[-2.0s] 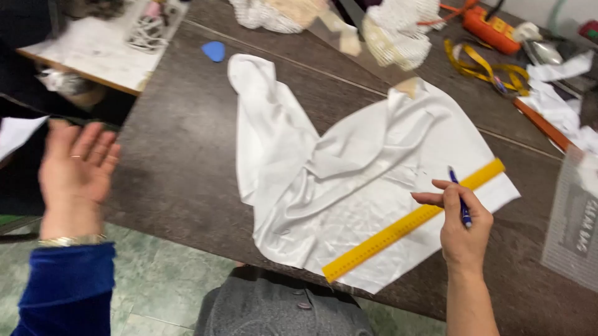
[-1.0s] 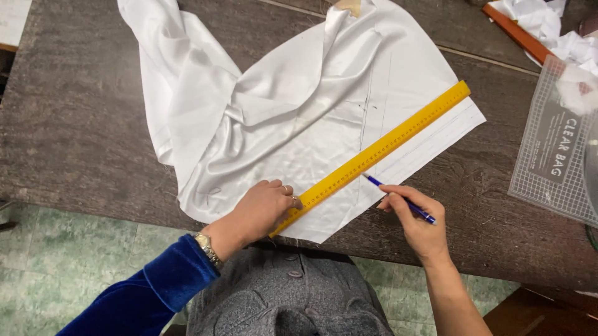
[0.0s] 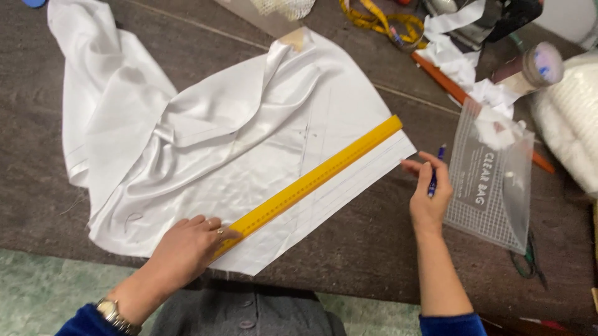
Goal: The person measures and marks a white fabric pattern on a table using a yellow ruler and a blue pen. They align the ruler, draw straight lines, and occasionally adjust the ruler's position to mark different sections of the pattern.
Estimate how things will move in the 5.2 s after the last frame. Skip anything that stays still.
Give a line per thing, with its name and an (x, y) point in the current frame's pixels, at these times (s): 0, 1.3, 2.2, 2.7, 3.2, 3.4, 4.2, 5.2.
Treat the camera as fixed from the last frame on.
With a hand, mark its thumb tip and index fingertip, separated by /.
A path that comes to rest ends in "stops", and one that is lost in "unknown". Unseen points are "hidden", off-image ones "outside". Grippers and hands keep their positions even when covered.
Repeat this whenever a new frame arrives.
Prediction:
blue pen: (436, 171) (409, 131) (408, 131) (409, 124) (335, 125) (298, 130) (249, 166) (283, 263)
yellow ruler: (306, 186) (315, 180) (311, 181) (316, 179) (301, 182) (290, 186) (290, 186) (298, 183)
left hand: (221, 245)/(240, 236) (228, 239)/(236, 228) (210, 255)/(220, 243) (224, 252)/(231, 237) (211, 248)/(221, 227) (145, 230)/(150, 208) (88, 215)/(108, 201) (208, 245)/(226, 241)
right hand: (427, 163)/(420, 156) (399, 134)/(391, 129) (398, 134)/(389, 130) (398, 122)/(391, 118) (321, 119)/(314, 118) (282, 124)/(276, 125) (260, 152)/(244, 148) (275, 253)/(269, 251)

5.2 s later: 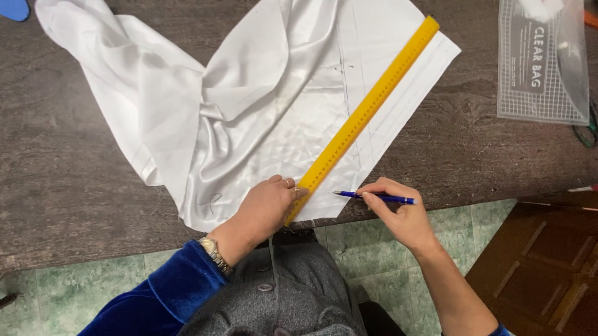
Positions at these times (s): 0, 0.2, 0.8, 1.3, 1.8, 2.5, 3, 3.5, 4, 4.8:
blue pen: (375, 197) (366, 201) (353, 208) (348, 211) (334, 221) (331, 222) (335, 216) (340, 210) (343, 203) (352, 189)
left hand: (291, 204)/(303, 196) (292, 202)/(307, 193) (290, 205)/(304, 198) (286, 208)/(305, 196) (284, 209)/(304, 196) (285, 209)/(304, 196) (286, 210)/(305, 196) (286, 209)/(304, 196) (289, 201)/(308, 191) (302, 195)/(310, 189)
right hand: (364, 191)/(357, 191) (357, 201)/(351, 200) (348, 206)/(339, 204) (342, 211)/(334, 207) (329, 223)/(321, 221) (324, 225)/(317, 225) (328, 219)/(321, 217) (332, 211)/(325, 208) (336, 204)/(329, 202) (346, 190)/(339, 187)

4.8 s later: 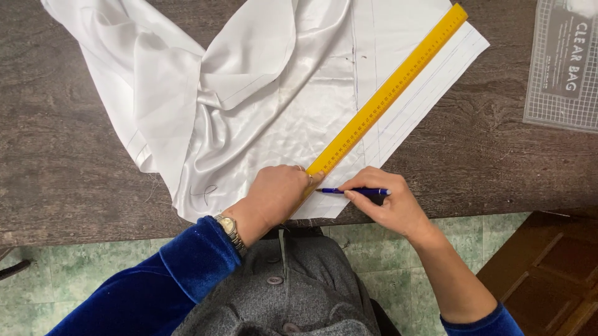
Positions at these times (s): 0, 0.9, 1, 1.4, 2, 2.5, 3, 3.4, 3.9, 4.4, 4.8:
blue pen: (353, 191) (366, 180) (363, 181) (359, 183) (373, 166) (385, 158) (375, 164) (373, 163) (390, 143) (395, 142) (389, 145)
left hand: (300, 192)/(309, 186) (308, 183)/(311, 177) (308, 184)/(312, 176) (309, 183)/(318, 174) (306, 181)/(312, 174) (315, 170)/(323, 165) (324, 166)/(331, 156) (329, 162)/(335, 151) (333, 162)/(335, 151) (338, 156)/(342, 144) (339, 156)/(341, 143)
right hand: (347, 191)/(340, 188) (360, 181)/(353, 178) (355, 182)/(348, 179) (350, 181)/(342, 181) (366, 166)/(360, 164) (377, 158)/(372, 156) (369, 164)/(362, 164) (365, 164)/(360, 163) (383, 142)/(378, 142) (387, 142)/(382, 142) (382, 144)/(377, 145)

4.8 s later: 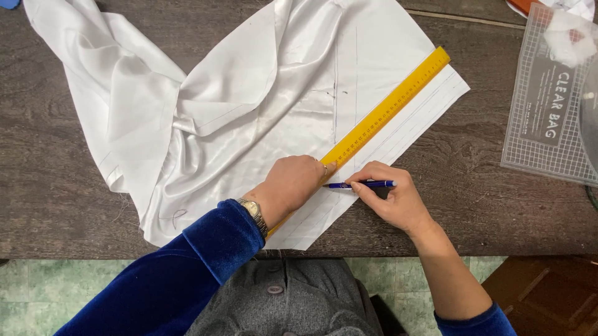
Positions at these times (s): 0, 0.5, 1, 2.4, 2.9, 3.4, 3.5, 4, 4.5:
blue pen: (360, 185) (382, 163) (382, 165) (399, 150) (401, 144) (444, 119) (447, 118) (393, 118) (322, 130)
yellow ruler: (353, 146) (350, 145) (350, 146) (352, 145) (352, 145) (348, 147) (346, 147) (328, 158) (328, 158)
left hand: (313, 189)/(316, 175) (316, 187)/(316, 177) (326, 182)/(328, 170) (336, 171)/(337, 161) (341, 171)/(342, 158) (339, 167)/(339, 164) (342, 160)/(357, 143) (112, 138)/(87, 118) outside
right hand: (353, 183)/(348, 183) (376, 160)/(370, 162) (375, 163)/(370, 163) (393, 147)/(387, 148) (395, 142)/(391, 142) (440, 113)/(438, 114) (446, 111)/(441, 109) (391, 109)/(389, 112) (321, 122)/(317, 122)

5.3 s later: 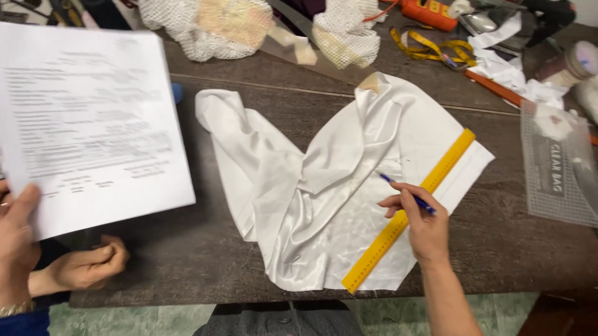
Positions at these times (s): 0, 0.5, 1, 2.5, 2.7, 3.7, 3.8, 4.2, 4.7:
blue pen: (408, 194) (432, 154) (591, 154) (518, 162) (510, 166) outside outside outside outside
printed paper document: (89, 129) (324, 117) (544, 125) outside outside outside outside outside outside
left hand: (31, 187)/(13, 179) (255, 162)/(244, 156) (478, 166)/(457, 146) (413, 201)/(415, 196) (412, 202)/(412, 196) (403, 208)/(401, 204) (404, 209)/(401, 205) (402, 207)/(401, 203) (411, 207)/(411, 201)
right hand: (403, 192)/(393, 185) (425, 146)/(413, 130) (564, 147)/(577, 137) (528, 157)/(505, 157) (521, 162)/(498, 163) outside outside outside outside

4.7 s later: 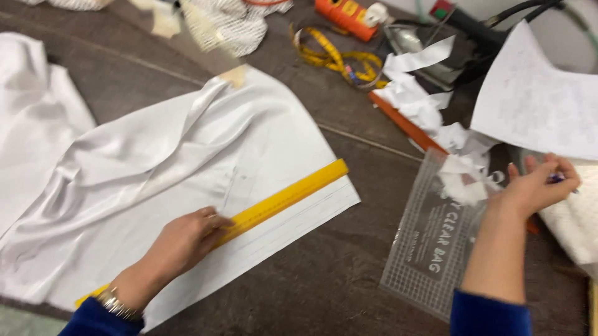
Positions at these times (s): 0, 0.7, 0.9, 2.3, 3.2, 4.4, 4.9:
blue pen: (556, 178) (301, 234) (274, 248) (275, 240) (313, 221) (303, 223) (331, 205)
printed paper document: (547, 103) (442, 122) stops
left hand: (223, 234)/(231, 226) (229, 231)/(234, 227) (230, 228)/(238, 224) (242, 225)/(255, 215) (251, 211)/(258, 212) (270, 208)/(280, 201) (271, 208)/(278, 203)
right hand: (552, 165)/(555, 164) (301, 236)/(293, 229) (269, 251)/(263, 244) (271, 242)/(265, 238) (312, 219)/(304, 215) (301, 222)/(296, 218) (330, 205)/(325, 202)

